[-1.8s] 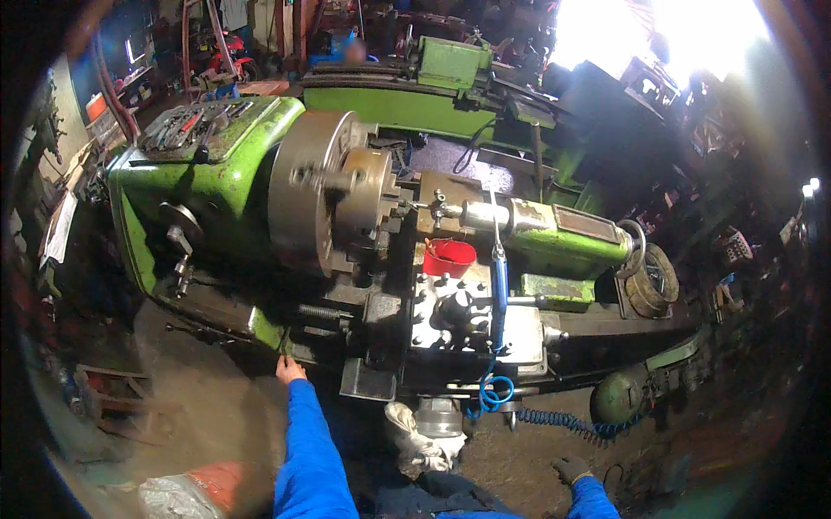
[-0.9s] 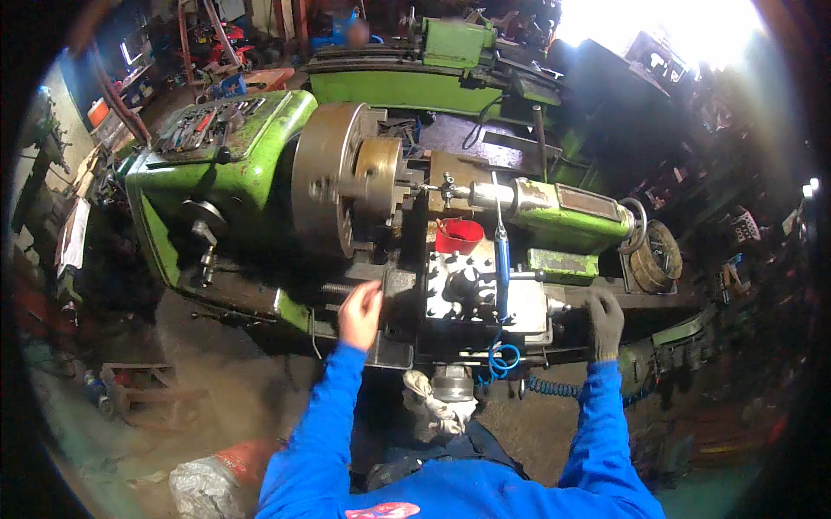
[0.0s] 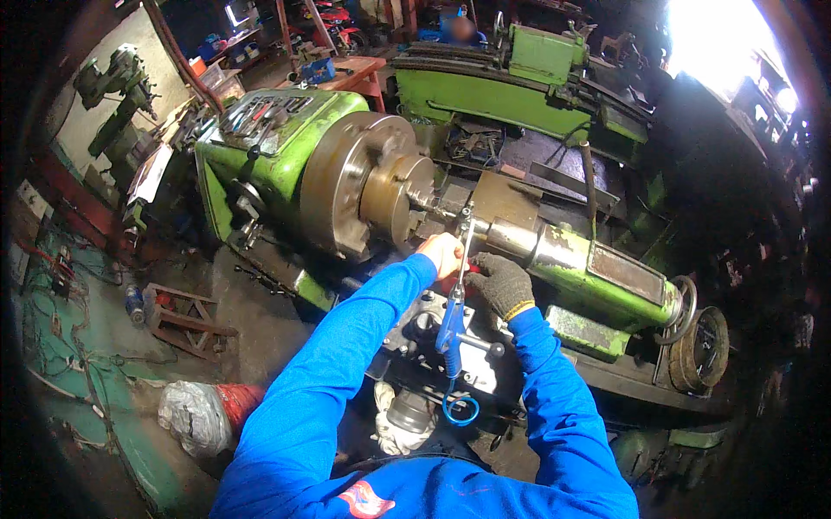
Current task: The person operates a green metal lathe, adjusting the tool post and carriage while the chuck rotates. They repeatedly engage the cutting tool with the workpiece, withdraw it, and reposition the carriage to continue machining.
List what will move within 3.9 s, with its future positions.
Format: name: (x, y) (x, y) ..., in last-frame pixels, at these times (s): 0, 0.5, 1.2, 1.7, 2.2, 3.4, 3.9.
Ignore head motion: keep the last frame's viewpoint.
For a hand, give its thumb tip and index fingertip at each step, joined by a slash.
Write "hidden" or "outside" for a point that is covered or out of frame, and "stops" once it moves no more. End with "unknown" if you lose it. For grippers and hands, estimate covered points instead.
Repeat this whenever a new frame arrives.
small red-handled brush: (465, 266) (456, 252) (463, 266) (501, 269) (484, 192) (475, 206) (494, 200)
left hand: (463, 267)/(460, 264) (445, 259)/(443, 252) (437, 266)/(442, 260) (410, 267)/(410, 254) (338, 333)/(323, 337) (318, 289)/(336, 311) (338, 337)/(325, 326)
right hand: (470, 276)/(478, 261) (472, 267)/(474, 265) (480, 257)/(478, 261) (513, 272)/(515, 267) (473, 174)/(475, 178) (451, 194)/(462, 194) (478, 186)/(479, 192)

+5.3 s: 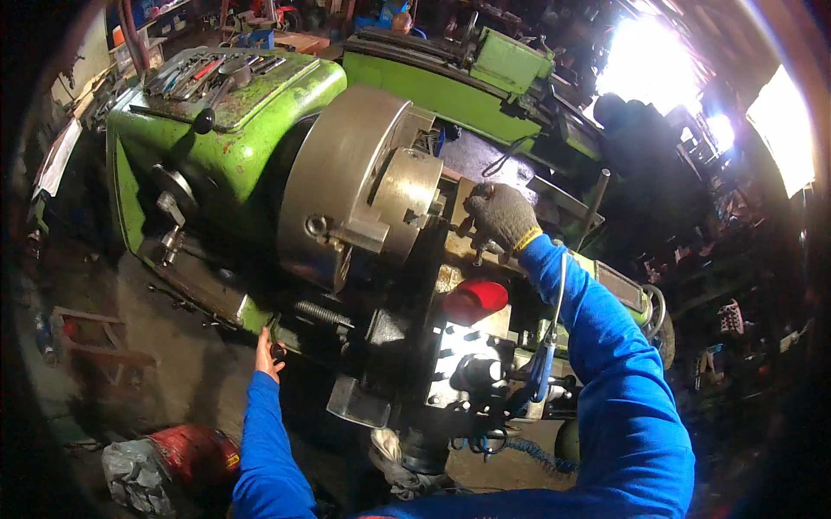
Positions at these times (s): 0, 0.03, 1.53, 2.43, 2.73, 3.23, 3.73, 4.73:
small red-handled brush: (467, 222) (468, 218) (452, 201) (448, 212) (448, 222) (440, 212) (438, 206) (469, 279)
left hand: (264, 326)/(276, 335) (263, 325)/(276, 335) (254, 322)/(276, 334) outside outside outside outside (293, 478)/(286, 477)
right hand: (472, 203)/(474, 204) (472, 203)/(474, 201) (457, 186)/(461, 195) (477, 216)/(475, 214) (476, 222)/(471, 221) (458, 219)/(450, 218) (456, 208)/(454, 206) (507, 289)/(505, 273)

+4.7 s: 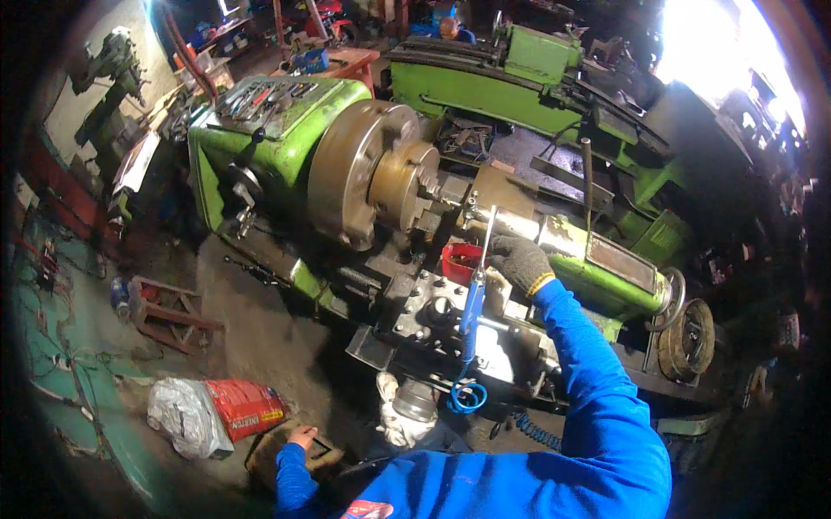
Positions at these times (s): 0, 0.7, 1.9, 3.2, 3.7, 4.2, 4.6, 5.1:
small red-handled brush: (475, 256) (493, 265) (468, 259) (468, 259) (468, 259) (468, 259) (468, 259) (458, 247)
left hand: (316, 429)/(311, 429) (308, 400)/(307, 403) (339, 402)/(335, 403) (332, 309)/(323, 301) (341, 350)/(332, 335) (394, 266)/(396, 254) (443, 249)/(442, 238) (442, 252)/(445, 245)
right hand: (496, 259)/(498, 247) (516, 280)/(529, 272) (507, 470)/(511, 467) (482, 493)/(489, 496) (548, 477)/(556, 474) (502, 276)/(512, 259) (489, 258)/(485, 258) (488, 249)/(487, 248)

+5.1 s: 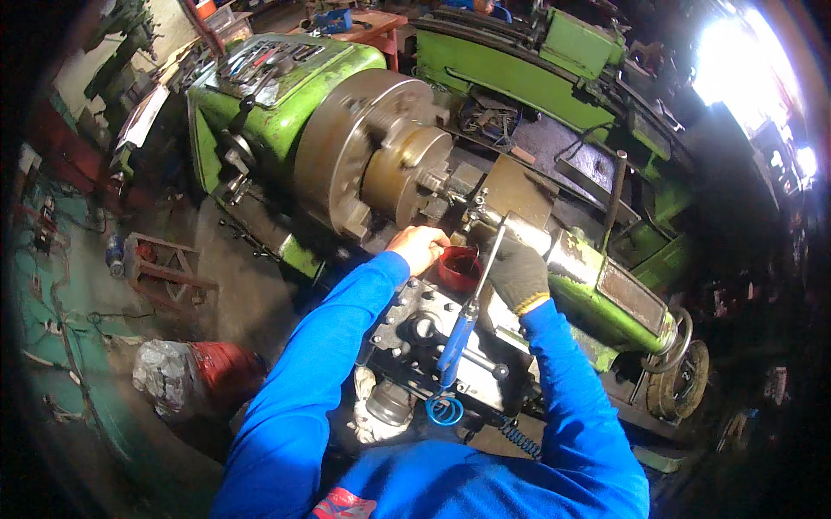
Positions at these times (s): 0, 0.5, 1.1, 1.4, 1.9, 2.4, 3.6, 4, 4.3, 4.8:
small red-handled brush: (460, 249) (467, 251) (542, 252) (477, 189) (465, 163) (458, 164) (456, 184) (442, 195) (443, 198) (466, 192)
left hand: (442, 250)/(446, 242) (447, 248)/(452, 242) (394, 272)/(400, 263) (314, 345)/(317, 340) (308, 380)/(306, 375) (309, 389)/(306, 383) (311, 395)/(308, 391) (313, 397)/(309, 392) (315, 397)/(312, 393) (315, 389)/(312, 385)
right hand: (492, 257)/(491, 255) (492, 259)/(489, 257) (564, 262)/(563, 254) (505, 192)/(509, 181) (469, 174)/(478, 167) (466, 177)/(471, 174) (465, 199)/(459, 186) (459, 221)/(461, 210) (456, 227)/(461, 214) (477, 183)/(477, 183)

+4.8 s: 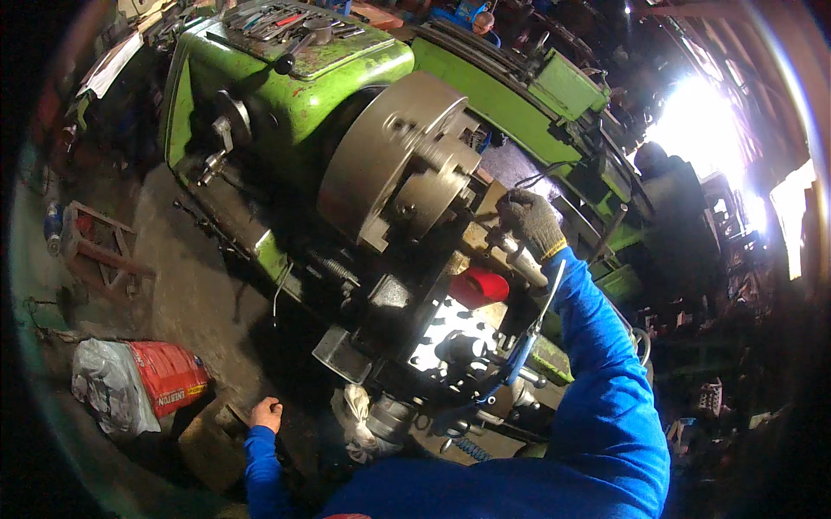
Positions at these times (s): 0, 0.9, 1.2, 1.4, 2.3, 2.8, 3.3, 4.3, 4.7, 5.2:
small red-handled brush: (491, 215) (477, 202) (493, 213) (491, 228) (474, 218) (500, 204) (478, 201) (493, 225) (512, 223) (511, 291)
bent metal lathe control lever with black knob: (277, 297) (276, 298) (277, 293) (277, 286) (283, 274) (277, 288) (276, 297) (275, 286) (283, 275) (279, 284)
left hand: (280, 406)/(275, 401) (281, 337)/(264, 326) (276, 310)/(271, 319) (270, 289)/(274, 304) (283, 273)/(286, 287) (284, 327)/(272, 312) (275, 354)/(262, 342) (273, 298)/(272, 309) (276, 269)/(277, 283) (266, 397)/(254, 392)
right hand: (501, 209)/(496, 208) (493, 196)/(486, 194) (502, 226)/(498, 207) (503, 239)/(501, 224) (481, 245)/(484, 233) (516, 200)/(515, 198) (486, 189)/(481, 192) (499, 212)/(498, 209) (519, 235)/(521, 221) (531, 309)/(529, 297)

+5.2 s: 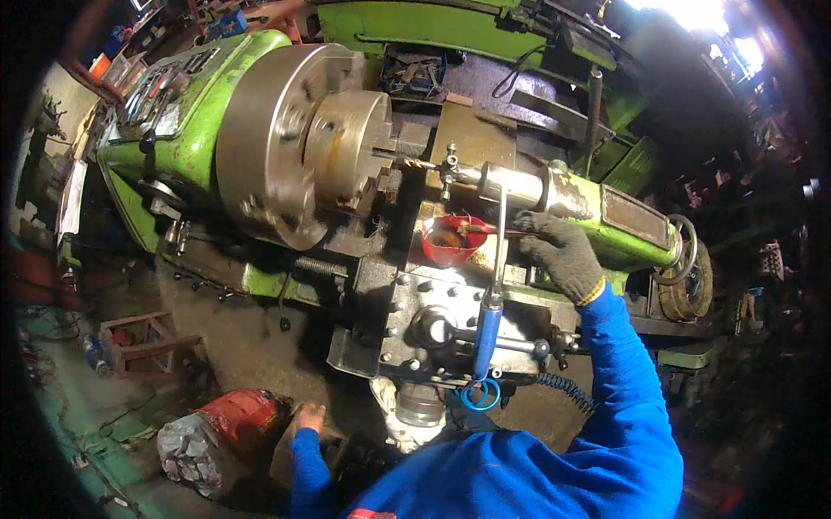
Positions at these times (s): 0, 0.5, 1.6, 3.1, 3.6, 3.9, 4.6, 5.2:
small red-handled brush: (491, 230) (467, 230) (516, 210) (424, 155) (448, 153) (514, 221) (489, 249) (489, 255)
left hand: (324, 407)/(314, 405) (328, 437)/(321, 435) (336, 432)/(331, 431) (334, 440)/(328, 440) (330, 444)/(324, 443) (338, 456)/(335, 457) (338, 444)/(337, 443) (326, 437)/(326, 437)
right hand: (522, 244)/(518, 229) (489, 238)/(482, 226) (544, 224)/(543, 217) (442, 162)/(447, 148) (479, 150)/(480, 138) (543, 210)/(539, 205) (510, 260)/(511, 233) (516, 267)/(511, 252)

